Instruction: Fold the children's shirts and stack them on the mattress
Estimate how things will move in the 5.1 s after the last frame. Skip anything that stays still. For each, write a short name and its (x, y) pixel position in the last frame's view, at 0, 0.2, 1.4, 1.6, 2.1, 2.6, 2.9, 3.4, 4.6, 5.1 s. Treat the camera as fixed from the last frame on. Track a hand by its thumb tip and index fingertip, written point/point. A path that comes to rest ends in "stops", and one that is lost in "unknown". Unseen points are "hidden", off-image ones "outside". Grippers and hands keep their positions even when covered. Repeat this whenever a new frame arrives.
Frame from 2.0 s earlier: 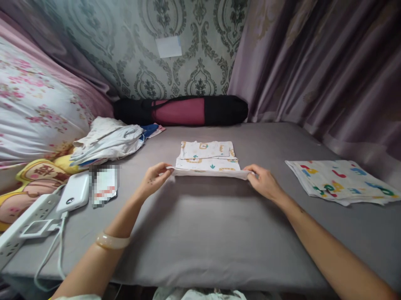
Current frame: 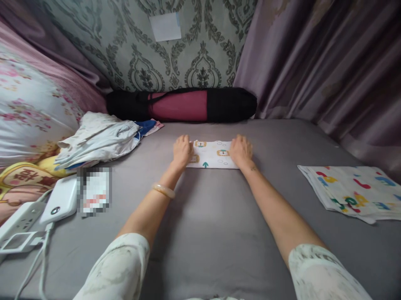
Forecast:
left hand: (192, 143)/(189, 140) (207, 149)/(206, 141) (194, 149)/(186, 143) (191, 149)/(183, 143) (197, 148)/(189, 142) (199, 149)/(191, 141) (201, 151)/(194, 144) (209, 154)/(205, 145) (184, 144)/(186, 139) (176, 143)/(179, 138)
right hand: (233, 141)/(235, 138) (209, 152)/(207, 142) (224, 151)/(228, 143) (226, 151)/(230, 143) (227, 148)/(231, 141) (224, 148)/(227, 141) (220, 151)/(222, 144) (213, 153)/(214, 145) (196, 152)/(198, 143) (190, 150)/(193, 142)

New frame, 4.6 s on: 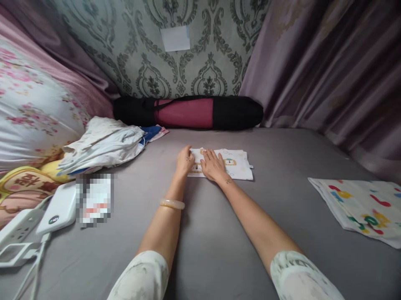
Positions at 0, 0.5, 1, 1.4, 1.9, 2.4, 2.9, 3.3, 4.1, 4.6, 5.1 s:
left hand: (189, 151)/(191, 145) (181, 149)/(184, 144) (175, 150)/(178, 146) (175, 151)/(178, 145) (192, 149)/(196, 143) (209, 159)/(209, 152) (209, 158)/(204, 150) (204, 157)/(199, 150) (204, 156)/(199, 150) (194, 152)/(197, 150) (194, 153)/(195, 151)
right hand: (202, 159)/(203, 150) (195, 157)/(199, 149) (190, 157)/(193, 149) (183, 158)/(185, 149) (199, 155)/(199, 146) (211, 161)/(210, 152) (218, 160)/(218, 152) (225, 158)/(226, 151) (231, 156)/(232, 150) (237, 154)/(234, 151) (237, 154)/(233, 151)

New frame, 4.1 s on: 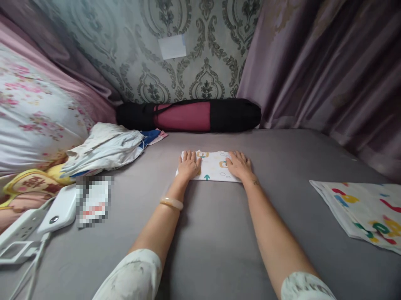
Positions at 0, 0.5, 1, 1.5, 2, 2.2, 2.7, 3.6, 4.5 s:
white lion-print children's shirt: (213, 166) (213, 166) (210, 166) (212, 166) (217, 186) (220, 160) (215, 187) stops
left hand: (200, 159)/(196, 153) (191, 154)/(194, 153) (191, 156)/(192, 153) (188, 151)/(189, 150) (186, 161)/(187, 161) (185, 151)/(187, 148) (173, 199)/(189, 195) (214, 181)/(212, 170) (205, 174)/(204, 166)
right hand: (228, 158)/(230, 153) (234, 156)/(231, 153) (234, 156)/(231, 153) (243, 155)/(238, 152) (257, 167)/(252, 164) (259, 158)/(252, 152) (260, 207)/(240, 200) (217, 184)/(214, 171) (212, 179)/(211, 168)

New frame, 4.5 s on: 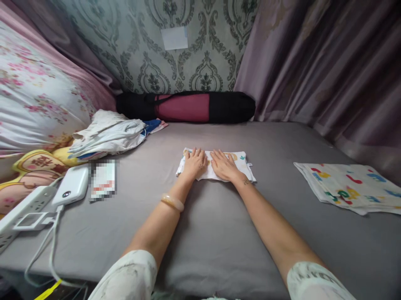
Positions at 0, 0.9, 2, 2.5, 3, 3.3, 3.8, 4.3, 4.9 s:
left hand: (206, 157)/(204, 151) (212, 162)/(209, 155) (190, 150)/(190, 149) (175, 147)/(181, 152) (178, 148)/(182, 150) (178, 149)/(182, 150) (178, 149)/(182, 150) (206, 160)/(205, 153) (205, 162)/(202, 155)
right hand: (212, 161)/(210, 153) (217, 161)/(215, 154) (226, 156)/(228, 151) (211, 158)/(214, 152) (199, 159)/(203, 152) (185, 161)/(187, 153) (180, 159)/(182, 152) (213, 160)/(212, 155) (221, 162)/(219, 155)

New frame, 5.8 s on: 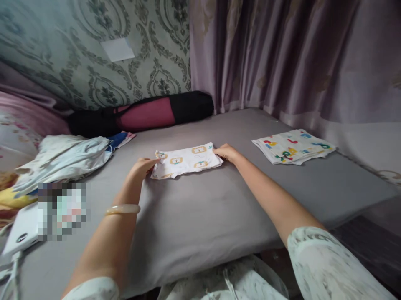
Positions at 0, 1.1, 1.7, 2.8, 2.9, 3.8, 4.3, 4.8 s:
white lion-print children's shirt: (187, 161) (222, 148) (294, 136) (286, 143) (285, 144) (281, 147) stops
left hand: (164, 162)/(154, 165) (197, 141)/(192, 145) (266, 137)/(261, 142) (277, 144)/(276, 158) (283, 153)/(278, 161) (225, 150)/(222, 154) (166, 161)/(164, 162) (160, 163)/(159, 159)
right hand: (211, 153)/(215, 156) (249, 144)/(251, 145) unknown

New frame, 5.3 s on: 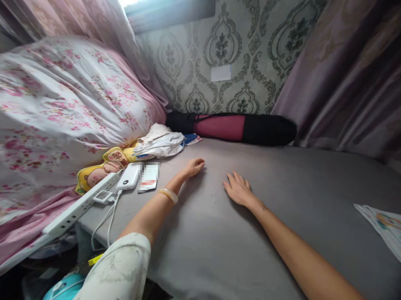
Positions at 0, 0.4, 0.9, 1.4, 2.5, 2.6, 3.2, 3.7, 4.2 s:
cream long-sleeved children's shirt: (158, 133) (158, 133) (159, 130) (159, 127) (235, 148) (240, 151) (241, 151) (275, 170) (280, 175)
left hand: (204, 163)/(206, 163) (163, 145)/(165, 143) (152, 143)/(149, 141) (159, 116)/(159, 119) (246, 117)/(245, 117) (255, 121)/(254, 122) (237, 130)/(244, 123) (247, 140)/(245, 142) (254, 149)/(250, 153)
right hand: (225, 182)/(227, 176) (220, 180)/(224, 174) (219, 182)/(224, 175) (219, 182)/(224, 175) (226, 173)/(221, 172) (227, 172)/(224, 167) (253, 159)/(248, 160) (300, 152)/(294, 151) (307, 154)/(298, 160)

